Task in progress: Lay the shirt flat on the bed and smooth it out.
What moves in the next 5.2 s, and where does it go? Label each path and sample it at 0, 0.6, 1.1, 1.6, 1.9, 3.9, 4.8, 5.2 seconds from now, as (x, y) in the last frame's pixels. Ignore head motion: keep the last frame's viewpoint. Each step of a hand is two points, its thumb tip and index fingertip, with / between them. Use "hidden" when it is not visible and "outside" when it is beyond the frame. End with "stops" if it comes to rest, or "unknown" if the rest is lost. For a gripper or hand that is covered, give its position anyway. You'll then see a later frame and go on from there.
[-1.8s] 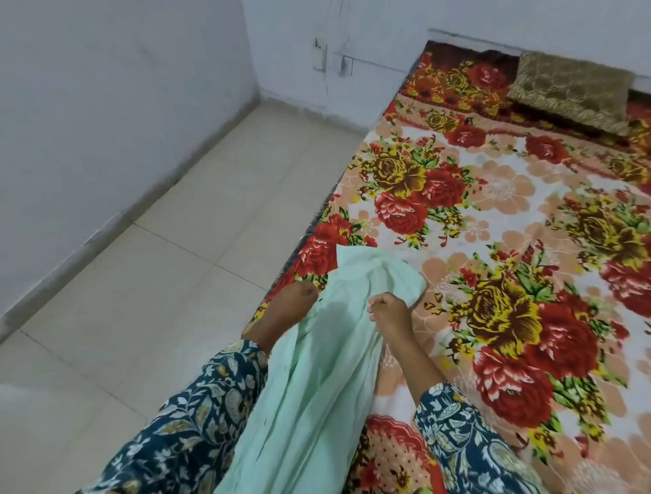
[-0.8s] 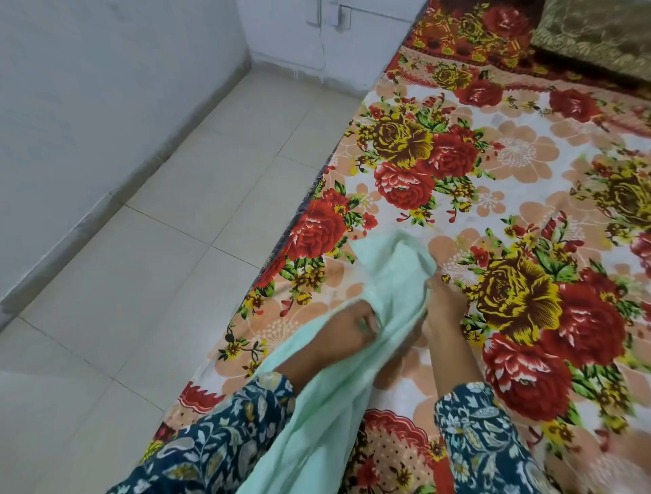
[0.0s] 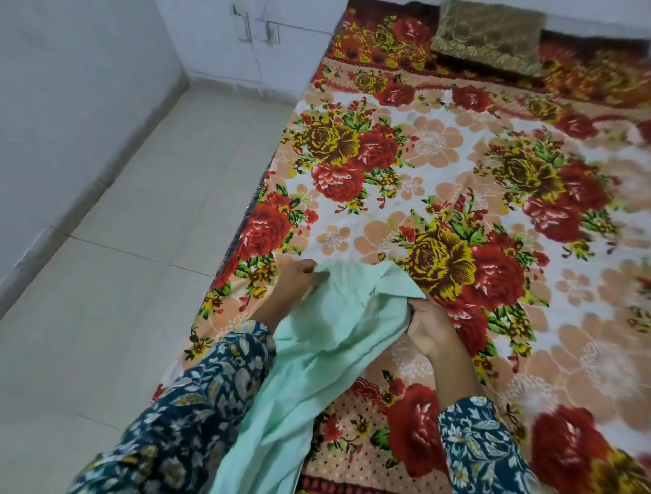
mint green shirt: (305, 372) outside hidden hidden hidden outside (478, 358) (462, 334)
left hand: (326, 276)/(314, 282) (119, 227)/(124, 233) unknown
right hand: (401, 299)/(397, 285) (467, 287)/(464, 276) unknown

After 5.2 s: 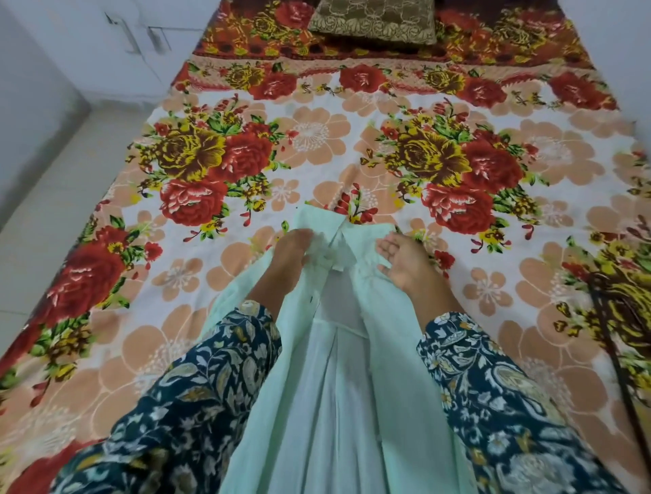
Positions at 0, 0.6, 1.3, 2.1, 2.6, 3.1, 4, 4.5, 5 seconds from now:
mint green shirt: (336, 387) outside outside outside outside outside outside outside outside
left hand: (309, 237)/(319, 235) outside outside outside outside outside outside outside outside
right hand: (387, 236)/(379, 236) outside outside unknown

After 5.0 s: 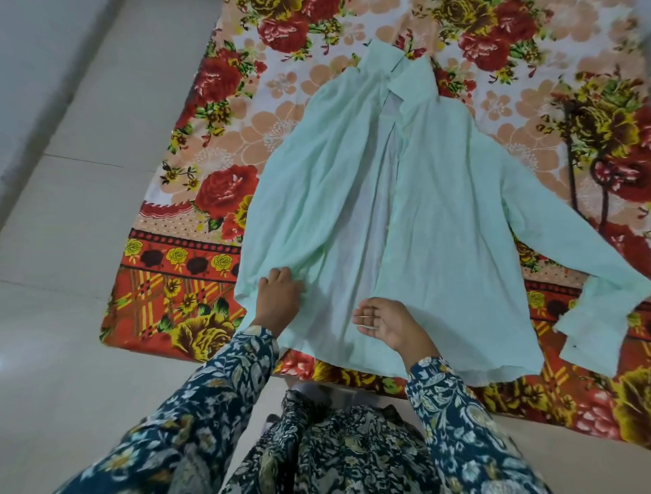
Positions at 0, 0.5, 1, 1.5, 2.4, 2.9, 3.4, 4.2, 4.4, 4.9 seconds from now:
mint green shirt: (387, 224) (383, 227) (396, 219) (392, 227) (389, 227) (384, 222) (385, 228) (385, 228) (385, 228) (384, 206)
left hand: (295, 288)/(295, 287) (292, 299)/(296, 281) (252, 322)/(253, 314) (199, 292)/(178, 271) (219, 320)/(233, 296) (221, 309)/(224, 298) (338, 342)/(359, 326) (382, 146)/(386, 151) (325, 95)/(333, 95) (344, 78)/(341, 84)
right hand: (364, 304)/(360, 308) (381, 290)/(387, 286) (448, 287)/(453, 280) (422, 304)/(427, 299) (424, 362)/(416, 345) (388, 374)/(394, 373) (393, 349)/(390, 338) (444, 176)/(438, 169) (448, 136)/(441, 131) (403, 108)/(404, 111)

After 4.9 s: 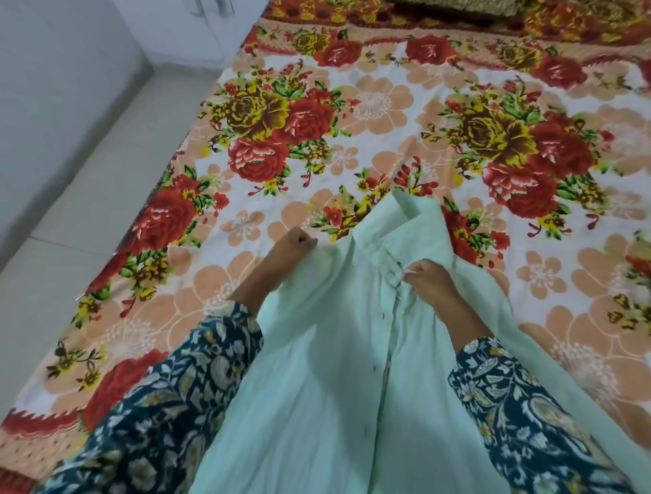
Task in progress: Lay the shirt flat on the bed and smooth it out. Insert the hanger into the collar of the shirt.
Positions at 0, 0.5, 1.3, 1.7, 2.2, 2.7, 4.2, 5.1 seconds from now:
mint green shirt: (376, 392) (361, 397) (361, 399) (355, 399) (372, 386) (376, 371) (390, 431) (390, 431)
left hand: (316, 239)/(311, 248) (305, 260)/(302, 254) (206, 332)/(208, 328) (134, 310)/(128, 303) (324, 241)/(313, 248) (323, 223)/(318, 225) outside outside
right hand: (403, 275)/(405, 274) (330, 252)/(323, 237) (347, 257)/(334, 254) (341, 253)/(328, 243) (461, 273)/(461, 259) (495, 291)/(496, 283) outside outside

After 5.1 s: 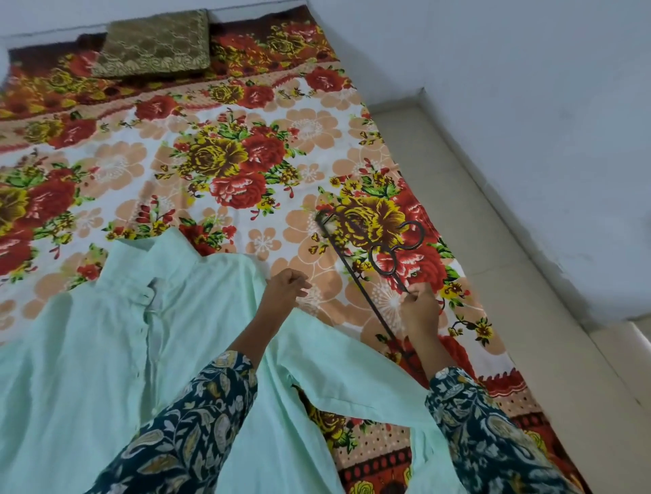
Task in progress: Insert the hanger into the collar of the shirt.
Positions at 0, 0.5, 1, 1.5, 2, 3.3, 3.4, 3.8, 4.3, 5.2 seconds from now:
mint green shirt: (163, 392) (163, 392) (132, 434) (117, 422) (86, 418) (142, 389) (144, 386) (139, 376) (144, 368) (118, 446)
black plastic hanger: (374, 270) (261, 301) (250, 299) (229, 290) (200, 300) (150, 277) (149, 274) (149, 278) (154, 287) (152, 281)
left hand: (302, 277)/(306, 280) (120, 323)/(131, 324) (106, 334)/(124, 320) (73, 291)/(82, 286) (71, 295)/(80, 290) (114, 262)/(124, 258) (115, 259)/(121, 255) (110, 266)/(117, 262) (119, 276)/(128, 265) (80, 402)/(93, 396)
right hand: (411, 297)/(408, 291) (297, 318)/(287, 315) (275, 304)/(265, 302) (244, 291)/(239, 288) (214, 290)/(207, 290) (151, 311)/(167, 298) (148, 315)/(165, 303) (219, 244)/(219, 244) (148, 272)/(150, 273) (175, 379)/(164, 378)

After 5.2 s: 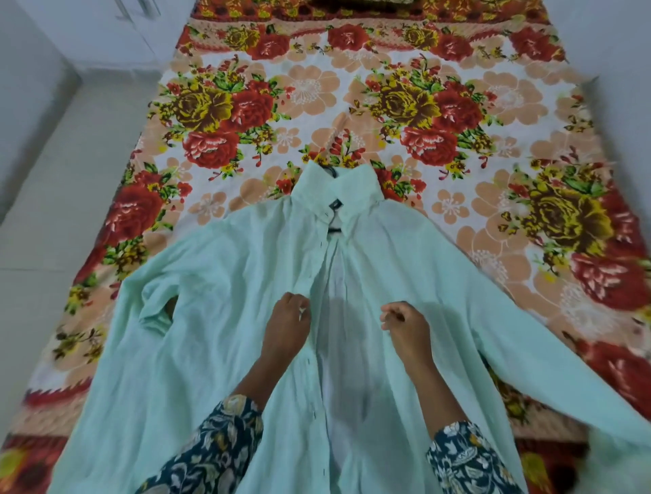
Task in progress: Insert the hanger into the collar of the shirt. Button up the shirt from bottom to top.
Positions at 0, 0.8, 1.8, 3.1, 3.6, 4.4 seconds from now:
mint green shirt: (331, 356) (333, 414) (329, 419) (321, 419) (324, 409) (325, 412)
left hand: (303, 308)/(309, 306) outside outside outside outside outside
right hand: (388, 317)/(380, 313) outside outside (314, 473)/(318, 465) outside outside

